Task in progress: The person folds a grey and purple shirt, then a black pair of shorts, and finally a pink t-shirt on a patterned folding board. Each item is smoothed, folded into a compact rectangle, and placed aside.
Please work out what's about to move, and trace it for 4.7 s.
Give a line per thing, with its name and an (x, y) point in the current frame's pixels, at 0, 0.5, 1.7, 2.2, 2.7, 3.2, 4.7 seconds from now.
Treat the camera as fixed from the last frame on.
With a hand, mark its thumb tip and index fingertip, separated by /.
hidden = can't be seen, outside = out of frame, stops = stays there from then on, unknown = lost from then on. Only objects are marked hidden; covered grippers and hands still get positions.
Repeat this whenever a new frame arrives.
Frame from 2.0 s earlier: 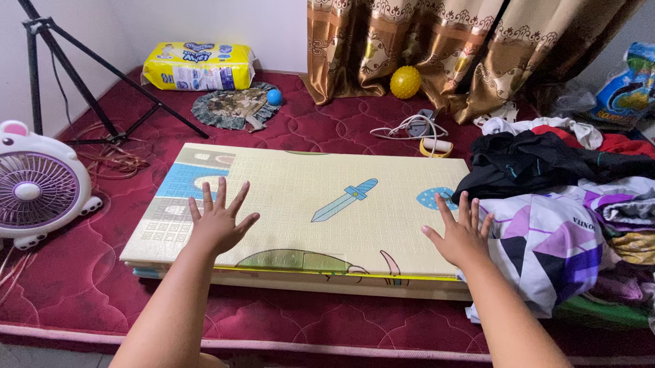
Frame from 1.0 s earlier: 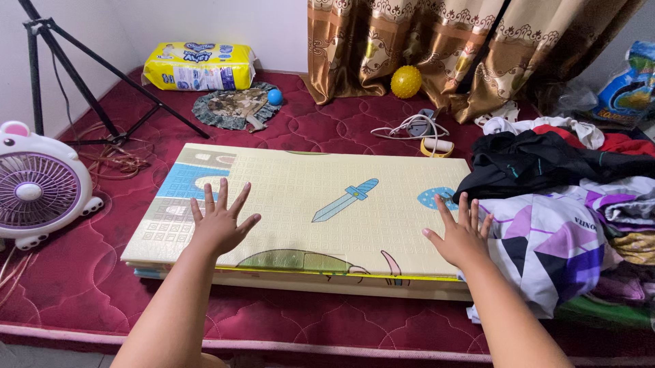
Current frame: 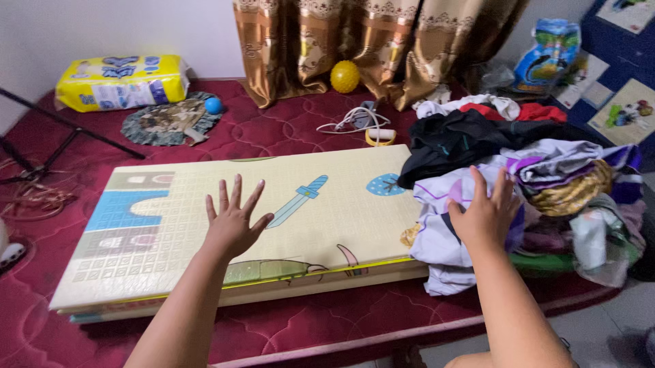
grey and purple patterned shirt: (471, 210) (480, 207) (425, 172) (313, 179) (300, 190) (281, 209) (251, 198)
left hand: (274, 216)/(264, 183) (390, 230)/(385, 195) (366, 128)/(375, 129) (203, 156)/(197, 151) (303, 223)/(260, 182) (182, 205)/(181, 185) (234, 230)/(233, 263)
right hand: (449, 203)/(475, 170) (481, 190)/(485, 193) (435, 206)/(464, 166) (403, 171)/(408, 169) (313, 173)/(321, 165) (370, 176)/(356, 151) (366, 208)/(372, 196)

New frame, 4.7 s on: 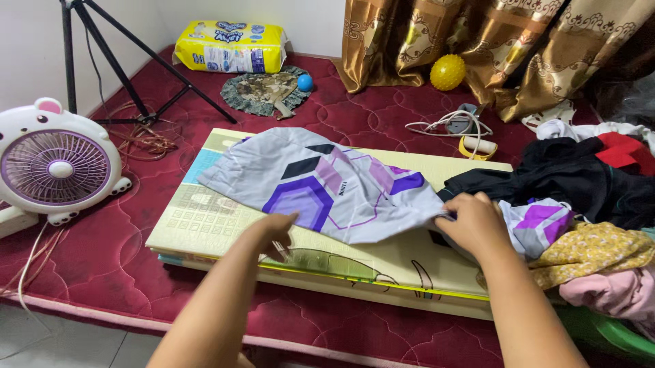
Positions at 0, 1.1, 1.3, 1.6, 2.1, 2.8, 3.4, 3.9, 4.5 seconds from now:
grey and purple patterned shirt: (333, 189) (341, 190) (352, 180) (364, 178) (364, 188) (402, 229) (338, 231) (322, 215) (361, 217)
left hand: (297, 212)/(289, 244) (330, 193)/(333, 183) (315, 171)/(308, 159) (371, 213)/(353, 161) (354, 187)/(353, 176) (420, 274)/(417, 265) (303, 191)/(307, 193) (250, 212)/(219, 203) (275, 222)/(257, 232)
right hand: (440, 222)/(449, 210) (435, 253)/(419, 233) (488, 216)/(482, 203) (484, 200)/(486, 187) (522, 196)/(520, 201) outside/(644, 203) (344, 219)/(346, 195) (408, 233)/(423, 250) (447, 226)/(473, 216)

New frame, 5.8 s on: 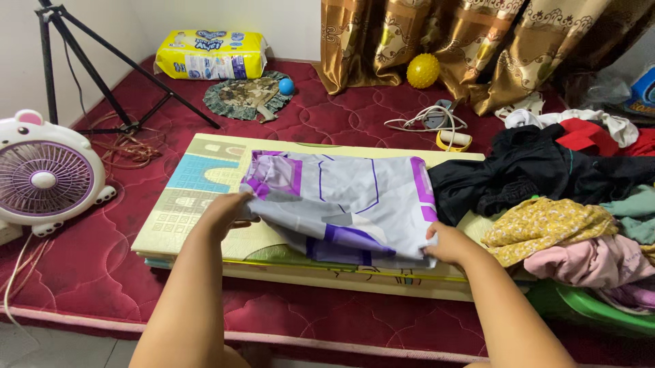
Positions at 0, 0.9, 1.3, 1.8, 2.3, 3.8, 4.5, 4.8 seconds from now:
grey and purple patterned shirt: (343, 206) (324, 189) (334, 217) (337, 143) (338, 187) (333, 217) (329, 211) (328, 210)
left hand: (249, 195)/(254, 203) (177, 150)/(191, 154) (210, 135)/(206, 146) (230, 167)/(220, 172) (257, 211)/(248, 211) (256, 151)/(239, 150) (298, 179)/(292, 154) (286, 184)/(282, 162)
right hand: (426, 254)/(430, 236) (476, 174)/(473, 168) (485, 139)/(474, 135) (466, 168)/(461, 162) (435, 220)/(433, 216) (409, 168)/(410, 158) (370, 184)/(377, 161) (385, 190)/(404, 171)

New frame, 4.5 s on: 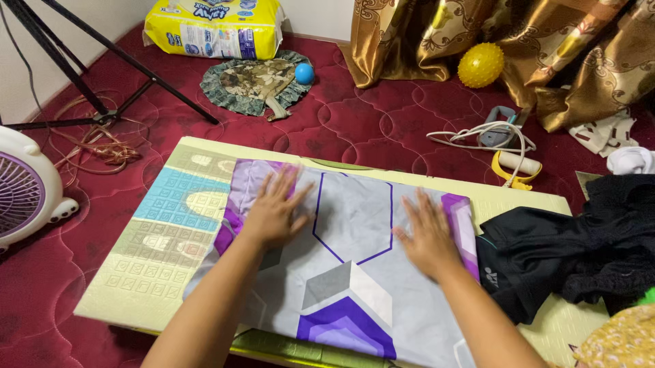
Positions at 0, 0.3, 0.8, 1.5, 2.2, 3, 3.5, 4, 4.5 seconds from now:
grey and purple patterned shirt: (343, 261) (341, 257) (340, 255) (340, 253) (312, 257) (312, 268) (348, 253) (353, 263) (355, 259)
left hand: (305, 215)/(300, 182) (289, 221)/(286, 191) (276, 281)/(271, 242) (367, 362)/(357, 295) (298, 231)/(326, 237) (316, 241)/(312, 218) (376, 285)/(372, 256) (373, 218)/(364, 185) (397, 285)/(385, 243)
right hand: (399, 228)/(410, 197) (417, 234)/(444, 210) (448, 311)/(470, 282) (464, 310)/(459, 299) (334, 285)/(340, 224) (318, 281)/(337, 237) (467, 248)/(462, 242) (488, 264)/(473, 232) (482, 261)/(477, 235)

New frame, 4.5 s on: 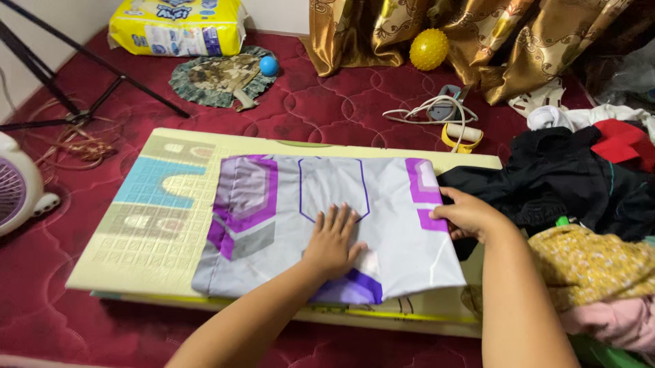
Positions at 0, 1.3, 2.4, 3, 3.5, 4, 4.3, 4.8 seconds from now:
grey and purple patterned shirt: (327, 227) (275, 232) (280, 230) (283, 225) (303, 234) (317, 215) (329, 243) (338, 229)
left hand: (365, 246)/(353, 211) (241, 211)/(232, 184) (238, 216)/(216, 217) (238, 210)/(225, 218) (264, 208)/(269, 217) (257, 186)/(237, 156) (276, 193)/(275, 163) (293, 249)/(295, 227)
right hand: (431, 216)/(429, 197) (285, 252)/(283, 223) (327, 252)/(338, 220) (324, 238)/(346, 207) (346, 207)/(340, 212) (383, 210)/(391, 163) (391, 215)/(385, 193) (389, 270)/(383, 251)

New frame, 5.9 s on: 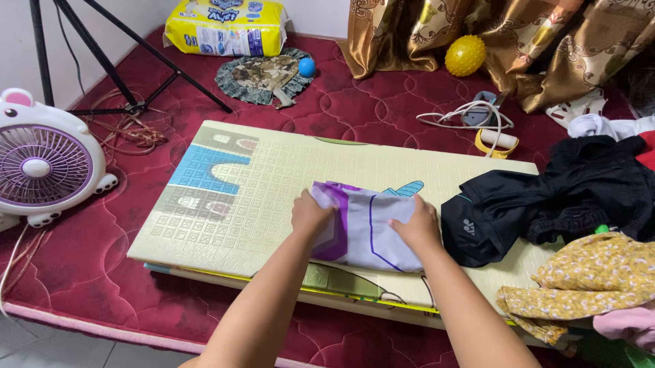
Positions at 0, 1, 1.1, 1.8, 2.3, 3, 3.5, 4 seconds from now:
grey and purple patterned shirt: (366, 226) (366, 225) (364, 223) (357, 225) (368, 223) (380, 241) (357, 226) (267, 227)
left hand: (335, 209)/(305, 191) (347, 201)/(348, 180) (358, 199)/(356, 174) (341, 205)/(321, 183) (334, 221)/(305, 203) (335, 231)/(330, 226) (286, 215)/(303, 206) (234, 205)/(230, 197)
right hand: (391, 223)/(418, 196) (391, 207)/(399, 182) (376, 207)/(385, 179) (379, 215)/(395, 192) (395, 227)/(424, 207) (425, 236)/(420, 231) (428, 210)/(412, 201) (346, 233)/(356, 216)

